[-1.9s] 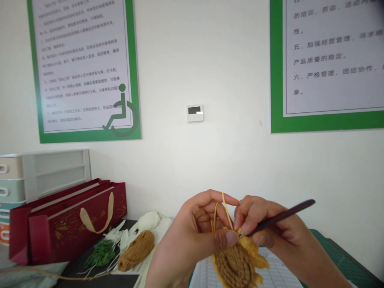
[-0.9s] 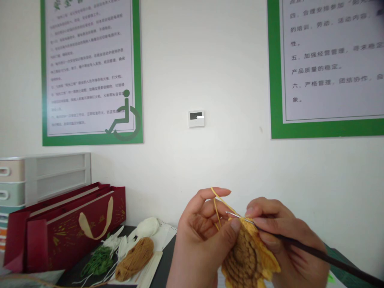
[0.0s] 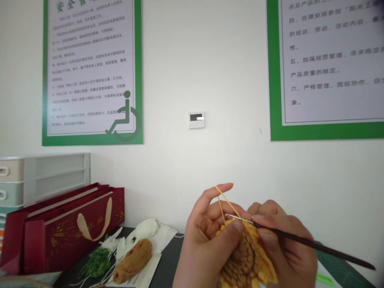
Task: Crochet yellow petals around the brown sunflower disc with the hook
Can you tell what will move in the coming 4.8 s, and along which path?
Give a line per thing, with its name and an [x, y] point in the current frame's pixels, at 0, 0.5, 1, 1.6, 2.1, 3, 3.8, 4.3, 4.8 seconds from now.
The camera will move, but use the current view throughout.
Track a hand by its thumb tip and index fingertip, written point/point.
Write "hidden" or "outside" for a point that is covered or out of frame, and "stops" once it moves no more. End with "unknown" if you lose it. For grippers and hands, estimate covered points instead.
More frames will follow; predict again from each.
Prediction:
crochet hook with dark purple handle: [299, 239] [283, 221] [271, 216] [282, 212] [266, 208] [268, 210] [267, 212] [267, 235] [253, 251]
crocheted sunflower with brown disc and yellow petals: [245, 258] [249, 261] [249, 264] [253, 276] [248, 264] [248, 252] [256, 259] [259, 276] outside
left hand: [249, 220]/[233, 187] [254, 224]/[236, 182] [255, 230]/[238, 179] [267, 249]/[250, 187] [254, 225]/[246, 196] [244, 230]/[232, 190] [237, 236]/[237, 198] [260, 251]/[257, 233] [238, 259]/[239, 246]
right hand: [262, 228]/[257, 223] [273, 225]/[262, 225] [277, 218]/[265, 225] [283, 206]/[274, 221] [260, 199]/[262, 227] [249, 213]/[245, 215] [249, 223]/[245, 226] [252, 239]/[244, 231] [242, 253]/[237, 244]

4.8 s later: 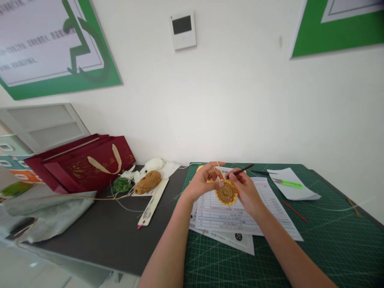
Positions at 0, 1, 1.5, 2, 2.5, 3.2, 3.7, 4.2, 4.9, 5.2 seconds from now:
crochet hook with dark purple handle: [238, 172] [231, 173] [235, 175] [232, 169] [225, 167] [225, 163] [225, 163] [224, 162] [222, 161] [219, 160]
crocheted sunflower with brown disc and yellow petals: [226, 193] [226, 200] [224, 197] [226, 197] [228, 193] [226, 188] [226, 188] [226, 188] [223, 184] [224, 182]
left hand: [224, 177]/[226, 169] [222, 181]/[225, 172] [223, 180]/[223, 164] [227, 182]/[223, 163] [224, 174]/[224, 165] [223, 172]/[222, 162] [223, 171]/[222, 162] unknown
right hand: [228, 173]/[225, 169] [224, 176]/[219, 179] [228, 180]/[226, 183] [227, 175]/[224, 176] [225, 176]/[222, 174] [229, 173]/[225, 171] stops

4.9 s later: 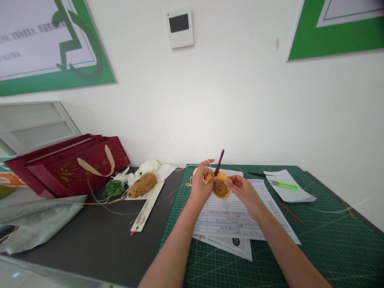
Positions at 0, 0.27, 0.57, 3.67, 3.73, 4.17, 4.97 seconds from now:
left hand: [218, 171]/[215, 163] [217, 170]/[214, 162] [218, 171]/[215, 163] [211, 168]/[208, 159] [211, 168]/[208, 159] unknown

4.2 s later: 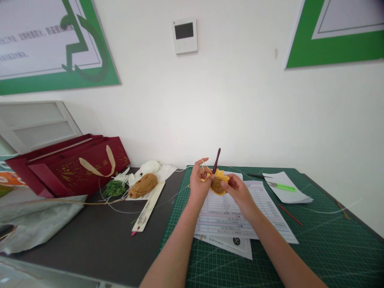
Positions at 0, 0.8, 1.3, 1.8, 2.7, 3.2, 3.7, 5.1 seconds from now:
crochet hook with dark purple handle: [215, 162] [216, 163] [214, 162] [212, 161] [215, 159] [218, 162] [224, 167] hidden

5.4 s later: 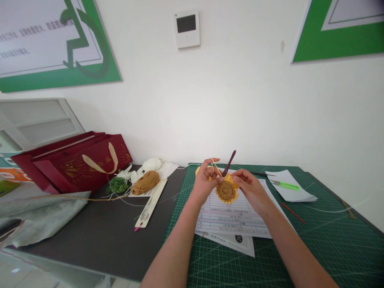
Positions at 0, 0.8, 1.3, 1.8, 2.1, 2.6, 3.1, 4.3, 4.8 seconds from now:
crochet hook with dark purple handle: [229, 164] [229, 168] [229, 167] [229, 166] [229, 166] [231, 168] [231, 166] [233, 171] [235, 173]
crocheted sunflower with brown disc and yellow petals: [226, 190] [222, 194] [223, 194] [224, 194] [225, 193] [226, 192] [227, 191] [226, 197] [224, 200]
right hand: [232, 176]/[228, 171] [234, 180]/[230, 176] [232, 179]/[229, 173] [233, 179]/[230, 172] [235, 176]/[232, 169] [230, 178]/[227, 174] [231, 176]/[227, 174] [233, 177]/[229, 174] [230, 183]/[227, 180]

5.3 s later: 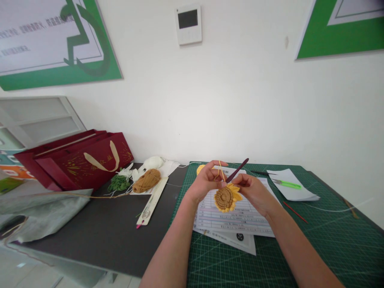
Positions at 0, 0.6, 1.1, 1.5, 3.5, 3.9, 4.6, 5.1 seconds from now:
crochet hook with dark purple handle: [236, 171] [233, 168] [235, 169] [234, 167] [224, 159] [223, 158] hidden hidden
crocheted sunflower with brown disc and yellow petals: [226, 198] [226, 192] [227, 192] [228, 191] [226, 188] [225, 186] [224, 185] hidden
left hand: [224, 174]/[228, 167] [224, 173]/[226, 165] [226, 173]/[227, 165] [224, 171]/[226, 164] [216, 167]/[220, 161] [216, 167]/[219, 160] unknown
right hand: [230, 181]/[226, 179] [236, 173]/[232, 170] [226, 178]/[223, 175] [229, 175]/[226, 171] [238, 176]/[236, 171] [239, 174]/[237, 167] [233, 174]/[229, 172] [234, 173]/[232, 170]

